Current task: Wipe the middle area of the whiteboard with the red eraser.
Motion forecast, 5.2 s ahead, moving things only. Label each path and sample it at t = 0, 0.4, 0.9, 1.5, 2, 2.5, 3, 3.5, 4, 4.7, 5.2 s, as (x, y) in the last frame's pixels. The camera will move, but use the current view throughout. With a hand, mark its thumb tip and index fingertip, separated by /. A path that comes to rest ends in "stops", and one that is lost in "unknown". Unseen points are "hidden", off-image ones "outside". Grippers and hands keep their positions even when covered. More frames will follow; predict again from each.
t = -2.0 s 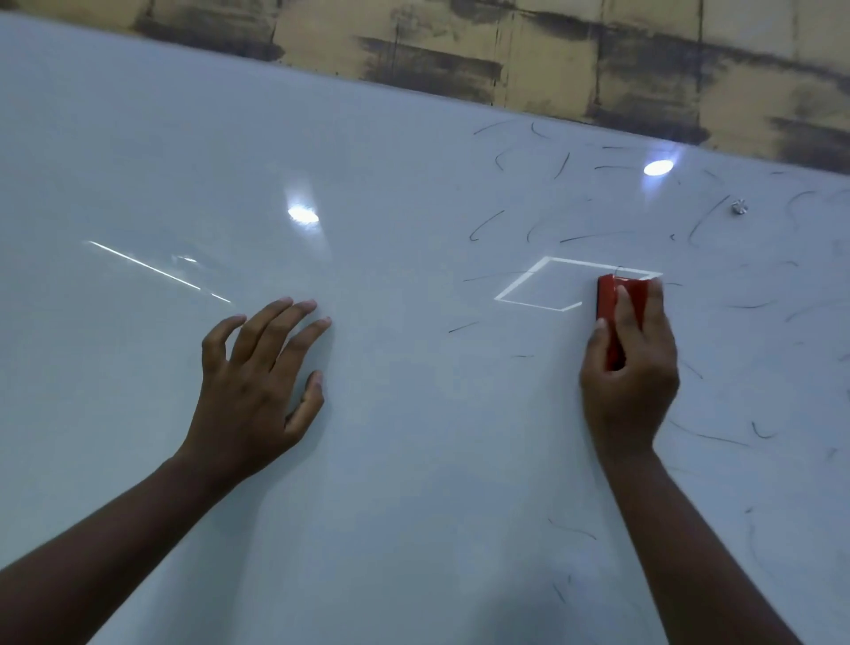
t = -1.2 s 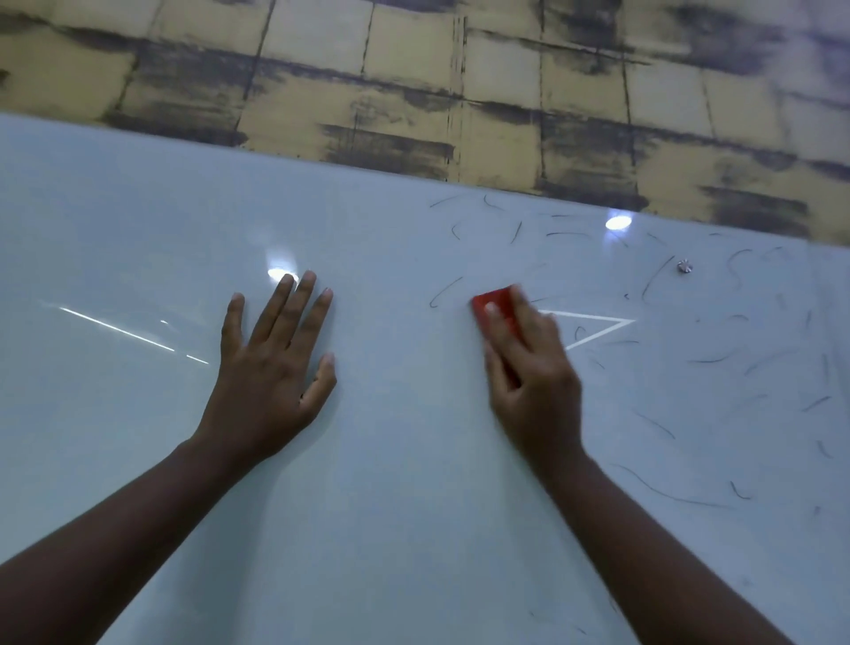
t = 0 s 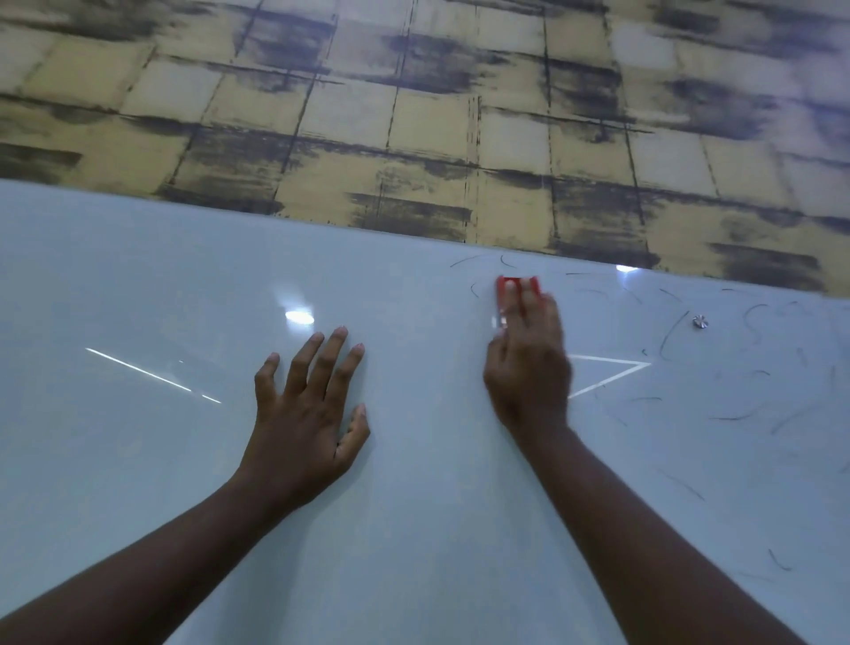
red whiteboard eraser: (519, 313) (454, 281) (544, 274) (540, 286) (567, 335) (668, 337) (571, 439) (680, 480) (572, 623) outside outside
left hand: (353, 406)/(348, 348) (388, 339)/(372, 297) (385, 341)/(372, 299) (394, 346)/(381, 305) (488, 383)/(483, 332) (490, 388)/(487, 334) (499, 400)/(486, 343) (486, 441)/(476, 375) (486, 503)/(470, 427) (482, 616)/(453, 530) outside/(452, 616)
right hand: (509, 332)/(517, 281) (452, 308)/(451, 255) (524, 293)/(543, 253) (549, 312)/(561, 266) (562, 356)/(578, 307) (660, 357)/(686, 316) (570, 476)/(572, 421) (681, 515)/(694, 465) outside/(564, 609) outside outside

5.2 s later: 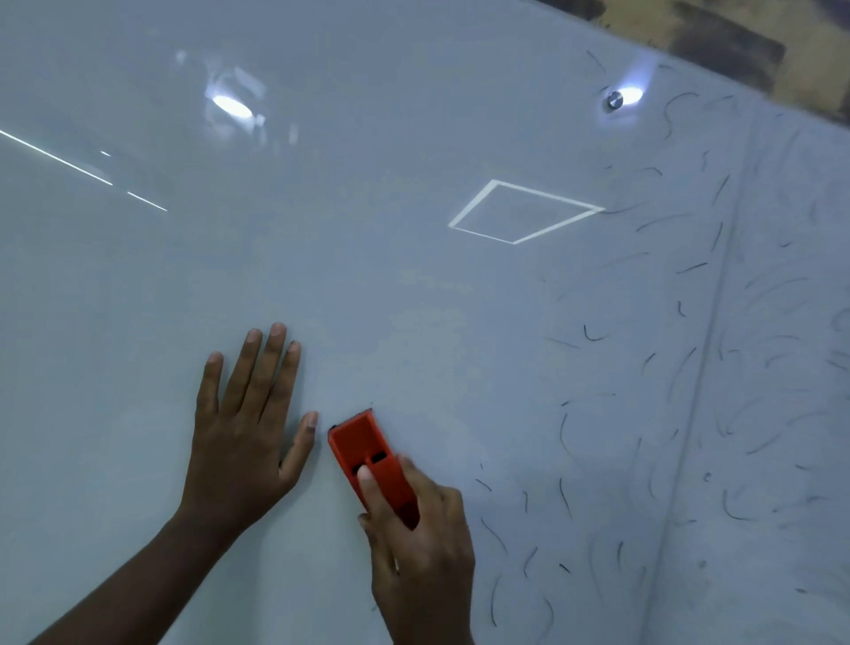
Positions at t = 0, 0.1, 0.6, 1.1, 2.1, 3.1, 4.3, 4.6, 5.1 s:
red whiteboard eraser: (375, 469) (389, 457) (503, 443) (408, 507) (521, 506) (531, 604) outside outside outside
left hand: (307, 410)/(282, 341) (303, 418)/(279, 351) (297, 438)/(272, 375) (296, 452)/(269, 389) (285, 501)/(263, 440) (279, 544)/(256, 487) (277, 625)/(258, 570) (277, 626)/(258, 571) (276, 644)/(259, 588)
right hand: (361, 516)/(364, 467) (386, 496)/(397, 441) (486, 476)/(537, 421) (421, 544)/(439, 463) (499, 541)/(549, 492) (509, 628)/(567, 600) outside outside outside

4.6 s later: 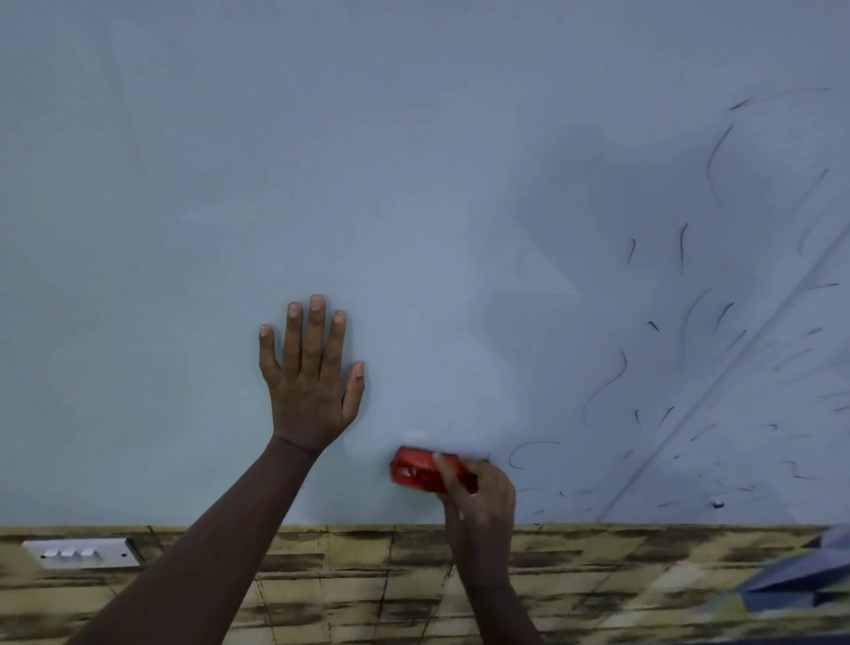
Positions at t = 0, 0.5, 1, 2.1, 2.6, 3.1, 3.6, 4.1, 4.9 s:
red whiteboard eraser: (434, 471) (547, 451) (470, 516) (496, 524) (551, 486) (554, 489) (566, 526) (603, 477) (662, 442)
left hand: (354, 356)/(326, 308) (355, 370)/(331, 323) (361, 394)/(334, 351) (359, 425)/(338, 381) (385, 451)/(346, 407) (448, 454)/(465, 412) (476, 462)/(471, 406) (479, 465)/(472, 407) (479, 466)/(475, 415)
right hand: (447, 493)/(448, 453) (510, 468)/(553, 460) (440, 526)/(473, 524) (500, 522)/(501, 530) (547, 479)/(553, 489) (563, 484)/(559, 497) (574, 518)/(565, 531) (607, 473)/(618, 471) (664, 436)/(706, 440)

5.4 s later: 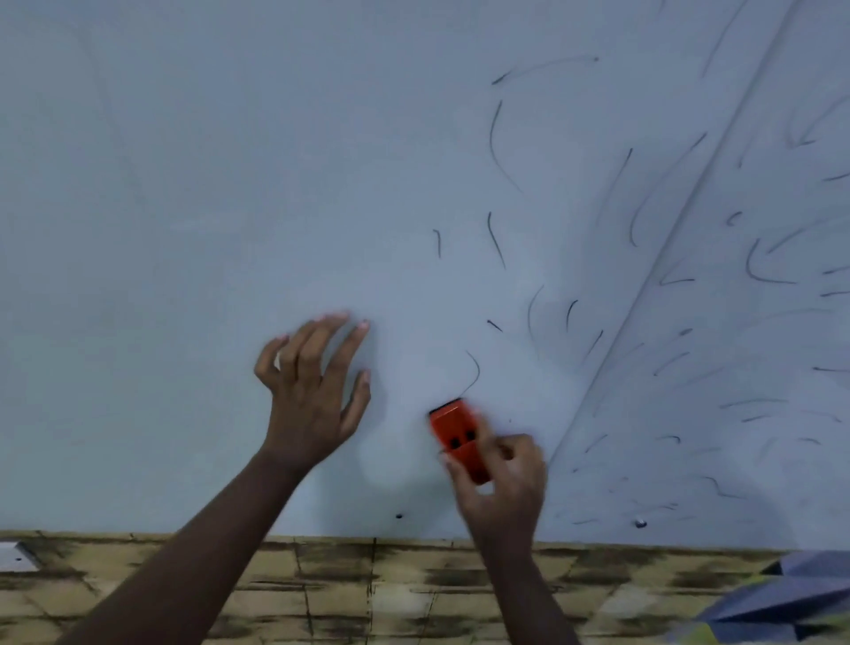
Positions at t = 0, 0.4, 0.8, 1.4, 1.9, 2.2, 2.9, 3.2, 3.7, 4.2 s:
red whiteboard eraser: (461, 442) (529, 398) (450, 426) (447, 388) (593, 334) (588, 336) (576, 266) (551, 249) (576, 200) (554, 145)
left hand: (357, 361)/(347, 318) (361, 308)/(345, 251) (362, 308)/(346, 254) (365, 313)/(349, 256) (365, 315)/(349, 259) (366, 316)/(350, 260) (366, 318)/(349, 262) (367, 320)/(349, 263) (366, 319)/(350, 261) (337, 196)/(311, 117)
right hand: (448, 455)/(481, 409) (500, 407)/(546, 373) (432, 441)/(463, 391) (429, 402)/(471, 351) (580, 338)/(647, 304) (583, 330)/(645, 311) (555, 268)/(639, 223) (520, 245)/(596, 206) (557, 197)/(643, 137) (514, 146)/(594, 64)

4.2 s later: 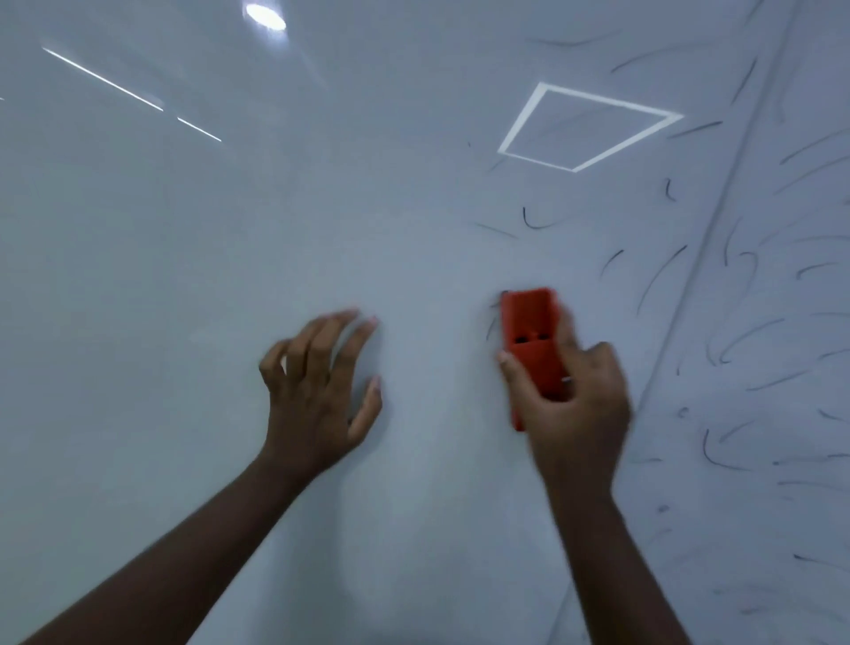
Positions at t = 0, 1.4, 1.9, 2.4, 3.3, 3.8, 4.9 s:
red whiteboard eraser: (535, 356) (476, 233) (660, 185) (450, 154) (429, 154) (725, 131) outside
left hand: (365, 370)/(357, 316) (366, 300)/(349, 234) (353, 115)/(334, 11) (358, 114)/(343, 15) (359, 112)/(342, 13) (356, 112)/(344, 17) outside
right hand: (505, 356)/(561, 305) (438, 234)/(496, 156) (642, 156)/(737, 120) (435, 166)/(471, 88) (422, 166)/(450, 83) (713, 122)/(801, 85) outside

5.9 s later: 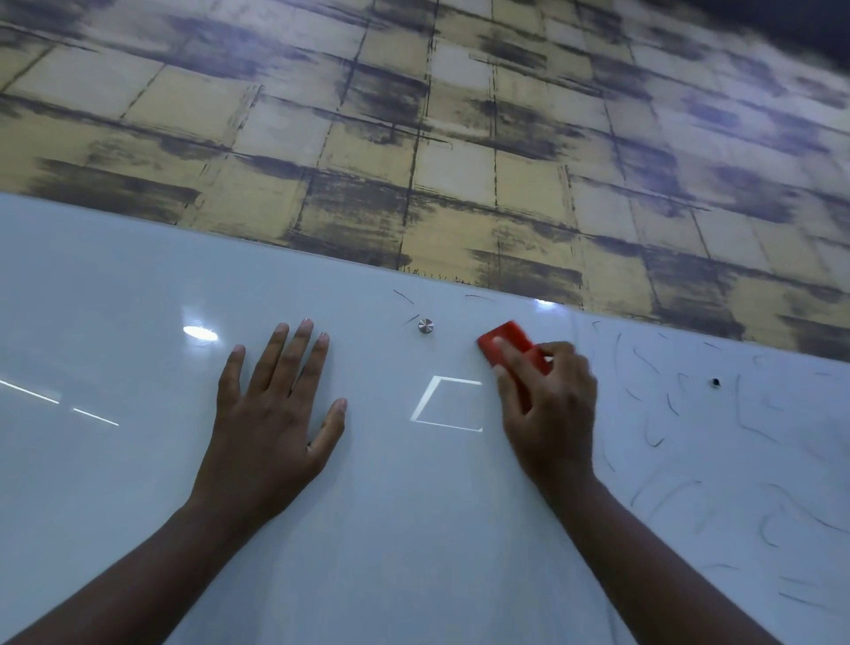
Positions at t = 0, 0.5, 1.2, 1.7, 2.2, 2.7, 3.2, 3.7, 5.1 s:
red whiteboard eraser: (515, 359) (538, 309) (425, 285) (408, 299) (474, 288) (442, 384) (526, 352) (479, 323) outside
left hand: (331, 403)/(312, 337) (328, 403)/(311, 337) (329, 403)/(312, 338) (330, 405)/(312, 339) (327, 404)/(309, 340) (329, 405)/(310, 341) (311, 416)/(306, 351) (307, 433)/(301, 365) outside
right hand: (506, 375)/(511, 341) (533, 320)/(544, 288) (436, 309)/(409, 284) (420, 319)/(382, 302) (483, 310)/(472, 294) (441, 413)/(435, 382) (529, 374)/(532, 347) (475, 331)/(479, 306) outside

